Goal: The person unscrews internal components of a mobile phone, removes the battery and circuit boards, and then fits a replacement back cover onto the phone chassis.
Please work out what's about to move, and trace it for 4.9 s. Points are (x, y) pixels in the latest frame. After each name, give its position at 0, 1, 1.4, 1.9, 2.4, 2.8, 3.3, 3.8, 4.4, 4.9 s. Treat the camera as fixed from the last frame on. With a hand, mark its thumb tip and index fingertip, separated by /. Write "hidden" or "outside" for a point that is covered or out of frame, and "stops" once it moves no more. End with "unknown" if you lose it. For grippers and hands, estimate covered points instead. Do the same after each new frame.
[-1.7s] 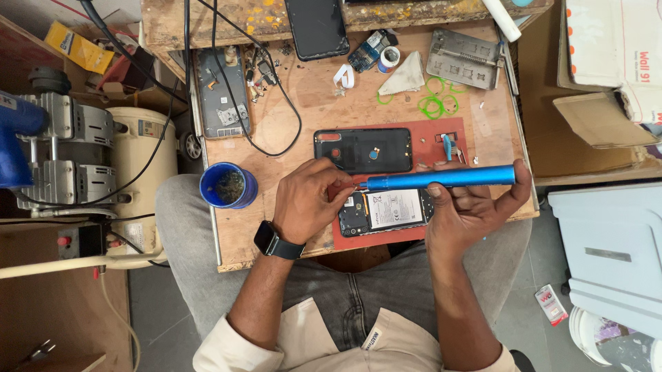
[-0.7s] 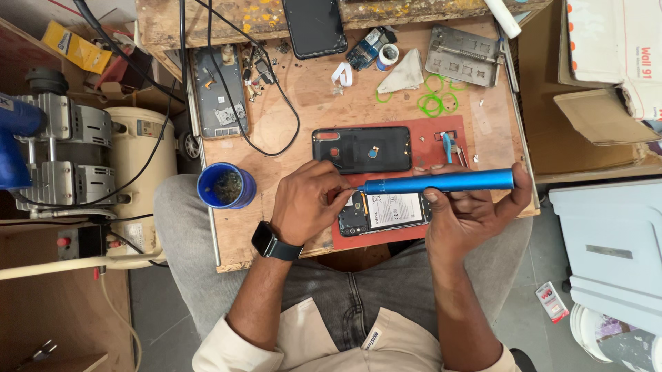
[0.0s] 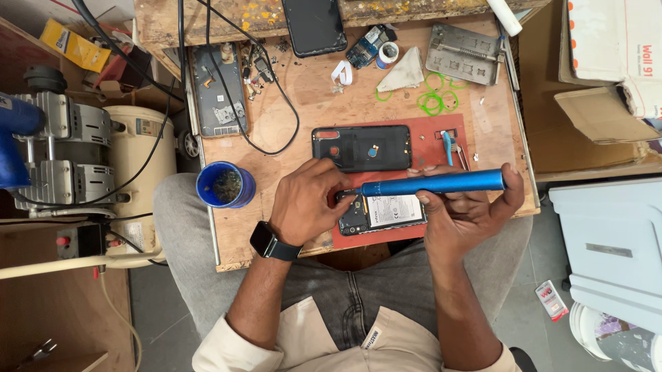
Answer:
blue electric screwdriver: (430, 184) (436, 179) (430, 190) (401, 205) (389, 212) (362, 244) (356, 245) (357, 244) (440, 192) (438, 193)
left hand: (351, 198)/(345, 189) (340, 183)/(331, 182) (342, 184)/(330, 182) (341, 181)/(331, 178) (342, 183)/(332, 180) (343, 184)/(333, 181) (346, 192)/(334, 187) (344, 189)/(337, 185) (350, 214)/(344, 206) (352, 207)/(349, 199)
right hand: (423, 186)/(501, 172) (427, 182)/(500, 167) (419, 191)/(488, 169) (389, 212)/(445, 177) (376, 224)/(424, 189) (340, 257)/(371, 247) (334, 256)/(349, 247) (341, 255)/(358, 246) (426, 195)/(512, 182) (425, 196)/(511, 184)

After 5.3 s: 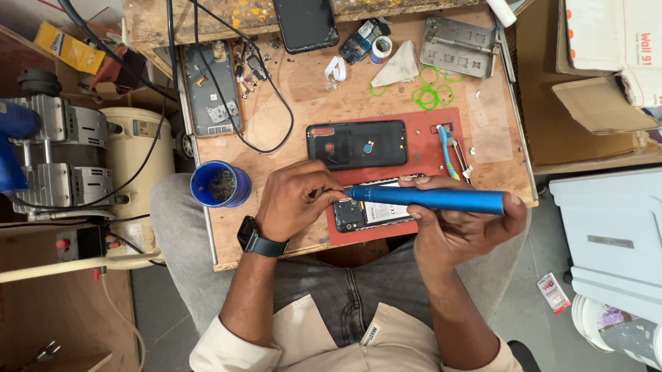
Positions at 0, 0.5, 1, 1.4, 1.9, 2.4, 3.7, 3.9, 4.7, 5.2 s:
blue electric screwdriver: (425, 197) (427, 189) (412, 192) (397, 201) (398, 200) (400, 196) (428, 138) (426, 138) (414, 150) (404, 158)
left hand: (346, 198)/(337, 190) (340, 187)/(334, 176) (314, 160)/(319, 163) (311, 158)/(320, 162) (311, 158)/(320, 163) (312, 160)/(321, 163) (349, 181)/(344, 168) (348, 182)/(345, 173) (342, 183)/(337, 178) (340, 188)/(336, 180)
right hand: (414, 201)/(501, 197) (412, 194)/(487, 174) (394, 200)/(453, 172) (379, 210)/(431, 192) (379, 208)/(430, 188) (397, 204)/(442, 175) (418, 137)/(494, 102) (416, 139)/(491, 103) (400, 157)/(468, 123) (389, 170)/(448, 129)

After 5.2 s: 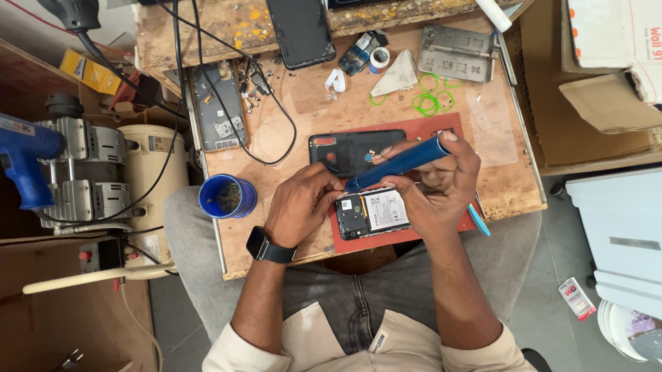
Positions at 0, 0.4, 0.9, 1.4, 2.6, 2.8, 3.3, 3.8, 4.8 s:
blue electric screwdriver: (397, 164) (377, 178) (356, 192) (353, 196) (448, 161) (446, 162) (453, 160) stops
left hand: (341, 195)/(337, 187) (298, 163)/(308, 157) (276, 171)/(297, 166) (274, 175)/(298, 167) (298, 165)/(307, 163) (317, 172)/(308, 151) (333, 188)/(307, 130) stops
right hand: (385, 176)/(439, 135) (367, 190)/(407, 145) (342, 206)/(369, 175) (335, 211)/(359, 181) (436, 157)/(448, 109) (430, 159)/(439, 115) (409, 152)/(411, 132) (357, 147)/(360, 144) (374, 165)/(378, 159)

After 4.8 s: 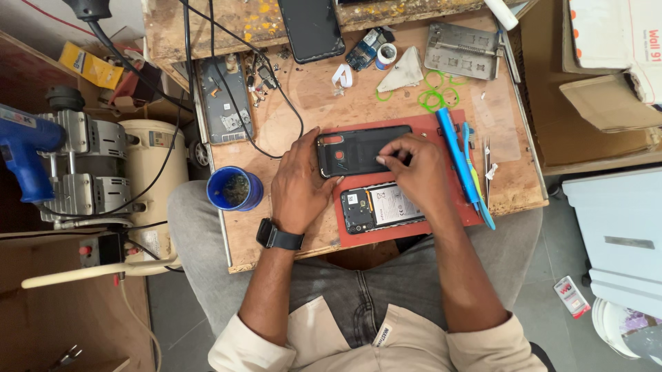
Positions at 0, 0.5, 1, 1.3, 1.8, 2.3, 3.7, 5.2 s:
left hand: (340, 183)/(314, 127) (350, 201)/(343, 175) (359, 241)/(359, 215) (361, 248)/(364, 212) (360, 249)/(363, 212) (362, 248)/(362, 212) (361, 248)/(363, 212) (337, 173)/(343, 168)
right hand: (380, 160)/(385, 154) (370, 204)/(370, 199) (368, 205)/(369, 200) (369, 207)/(369, 198) (369, 202)/(370, 195) (370, 203)/(373, 198) (373, 168)/(372, 162) (399, 148)/(402, 144)

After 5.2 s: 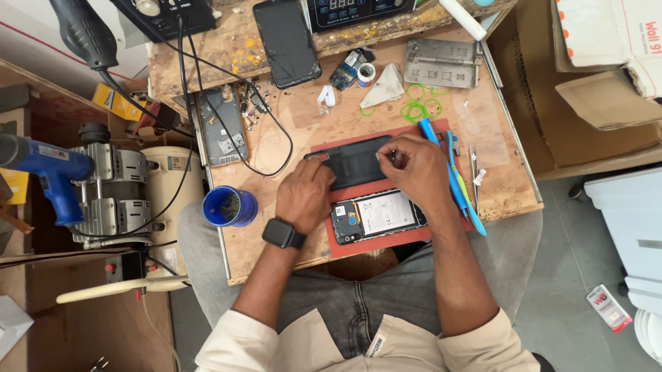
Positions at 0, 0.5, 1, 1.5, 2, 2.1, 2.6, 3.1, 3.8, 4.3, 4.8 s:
left hand: (326, 185)/(331, 180) (332, 195)/(338, 180) (334, 192)/(307, 155) (339, 195)/(309, 161) (339, 193)/(306, 160) (339, 193)/(305, 161) (339, 192)/(303, 164) (338, 192)/(302, 166) (335, 187)/(299, 166) stops
right hand: (381, 158)/(383, 154) (379, 160)/(384, 156) (371, 162)/(368, 155) (358, 158)/(357, 154) (344, 156)/(346, 154) (343, 155)/(345, 154) (340, 157)/(338, 150) (339, 154)/(338, 150) (361, 194)/(366, 188) (354, 196)/(362, 194) (356, 146)/(359, 146)

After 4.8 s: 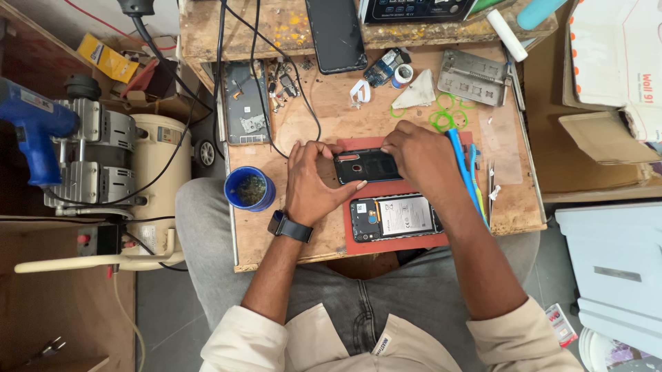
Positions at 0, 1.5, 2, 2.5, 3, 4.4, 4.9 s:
black phone back cover: (383, 164) (384, 164) (384, 164) (380, 171) (385, 187) (387, 164) (424, 140)
left hand: (360, 183)/(327, 157) (360, 184)/(328, 158) (360, 189)/(330, 159) (356, 194)/(330, 156) (366, 195)/(360, 138) (420, 209)/(416, 151) (393, 196)/(400, 152)
right hand: (386, 146)/(388, 147) (379, 152)/(380, 148) (378, 150)/(381, 147) (397, 156)/(396, 149) (418, 180)/(397, 178) (409, 188)/(384, 177) (407, 191)/(421, 148)

